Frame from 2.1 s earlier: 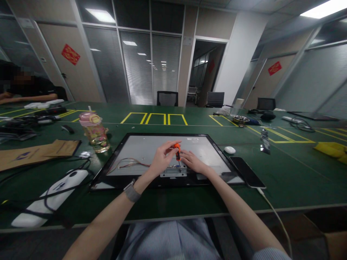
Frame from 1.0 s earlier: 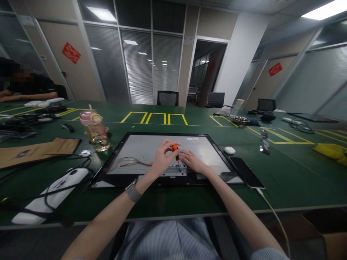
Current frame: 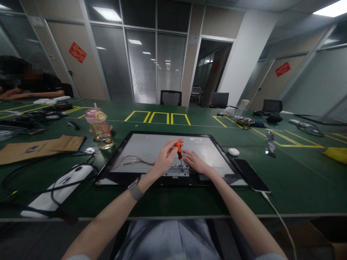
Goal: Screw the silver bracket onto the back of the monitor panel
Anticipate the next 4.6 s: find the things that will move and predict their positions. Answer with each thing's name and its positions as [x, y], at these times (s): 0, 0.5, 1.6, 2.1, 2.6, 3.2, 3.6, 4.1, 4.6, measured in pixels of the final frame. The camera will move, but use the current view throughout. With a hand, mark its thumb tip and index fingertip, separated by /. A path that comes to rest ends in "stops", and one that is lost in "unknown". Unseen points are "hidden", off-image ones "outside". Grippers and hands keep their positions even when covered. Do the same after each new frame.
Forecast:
orange and black screwdriver: [180, 155] [180, 154] [180, 155] [179, 155] [180, 155] [181, 156] [181, 155] [180, 155] [172, 149]
left hand: [178, 148]/[183, 139] [178, 147]/[182, 140] [180, 151]/[181, 141] [177, 149]/[180, 140] [179, 150]/[182, 139] [180, 152]/[185, 141] [180, 151]/[182, 139] [181, 151]/[181, 139] [172, 142]/[169, 129]

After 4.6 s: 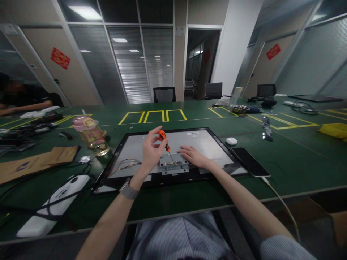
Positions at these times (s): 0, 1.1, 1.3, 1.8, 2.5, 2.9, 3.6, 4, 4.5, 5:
orange and black screwdriver: [168, 147] [167, 151] [167, 152] [161, 153] stops
left hand: [167, 140]/[162, 127] [172, 145]/[171, 138] [170, 142]/[169, 140] [157, 141]/[160, 137] [159, 143]/[162, 141] [159, 143]/[162, 140] [158, 142]/[163, 139] [155, 140]/[161, 136] stops

